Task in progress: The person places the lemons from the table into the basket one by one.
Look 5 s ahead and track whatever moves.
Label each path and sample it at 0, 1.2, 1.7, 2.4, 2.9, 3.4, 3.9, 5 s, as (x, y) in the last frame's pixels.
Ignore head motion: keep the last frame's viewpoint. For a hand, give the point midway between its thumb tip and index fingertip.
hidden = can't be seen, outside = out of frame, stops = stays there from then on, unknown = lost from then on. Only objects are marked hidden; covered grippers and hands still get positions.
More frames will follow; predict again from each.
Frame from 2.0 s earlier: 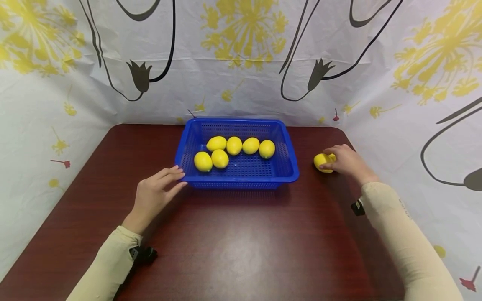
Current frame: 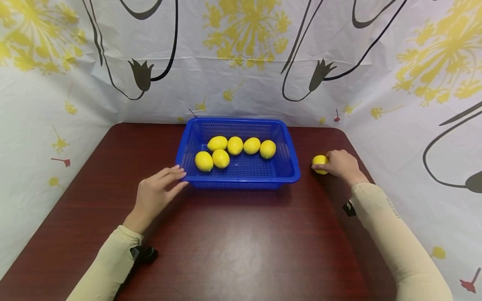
yellow lemon: (321, 165) (321, 162) (325, 152) (330, 138) (323, 135) (307, 128) (286, 126) (254, 132)
right hand: (326, 167) (327, 165) (332, 155) (337, 142) (330, 139) (314, 133) (292, 129) (259, 136)

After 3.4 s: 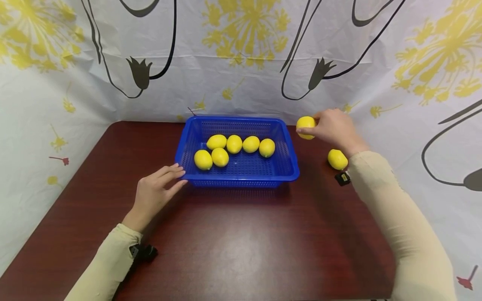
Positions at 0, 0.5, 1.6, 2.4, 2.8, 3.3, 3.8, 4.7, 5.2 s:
yellow lemon: (307, 127) (285, 125) (253, 130) (241, 141) (239, 146) (241, 148) (242, 150) (241, 151) (239, 155)
right hand: (313, 131) (292, 128) (258, 134) (246, 143) (243, 146) (243, 147) (242, 148) (240, 148) (238, 152)

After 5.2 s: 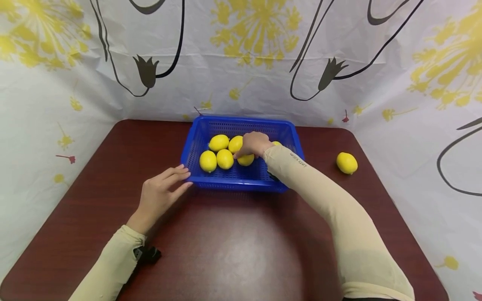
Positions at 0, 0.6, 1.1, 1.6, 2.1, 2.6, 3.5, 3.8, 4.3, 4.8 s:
right hand: (245, 154) (244, 152) (246, 153) (247, 152) (252, 142) (261, 136) (305, 134) (315, 142) (329, 148) (341, 150)

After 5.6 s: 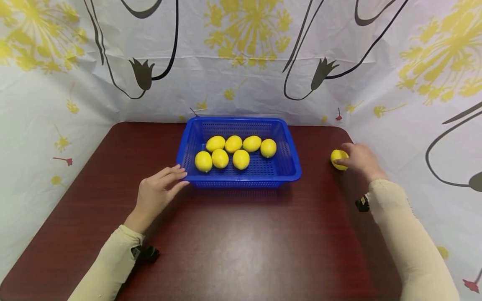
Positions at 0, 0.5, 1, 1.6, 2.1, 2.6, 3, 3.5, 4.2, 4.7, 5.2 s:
yellow lemon: (340, 160) (339, 159) (340, 159) (340, 160) (344, 154) (345, 148) (339, 145) (325, 141) (304, 131) (288, 126) (278, 123)
right hand: (343, 154) (342, 157) (343, 158) (343, 161) (348, 156) (348, 150) (343, 148) (330, 144) (309, 134) (294, 128) (285, 122)

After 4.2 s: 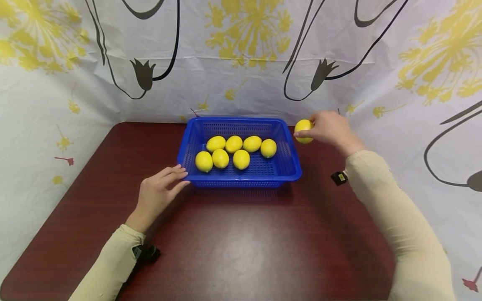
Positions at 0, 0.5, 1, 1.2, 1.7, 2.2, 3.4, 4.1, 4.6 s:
yellow lemon: (304, 131) (288, 126) (279, 123) (277, 122) (271, 124) (266, 134) (258, 147) (256, 151) (256, 153)
right hand: (309, 134) (294, 128) (285, 123) (283, 122) (276, 123) (269, 132) (258, 144) (256, 148) (256, 151)

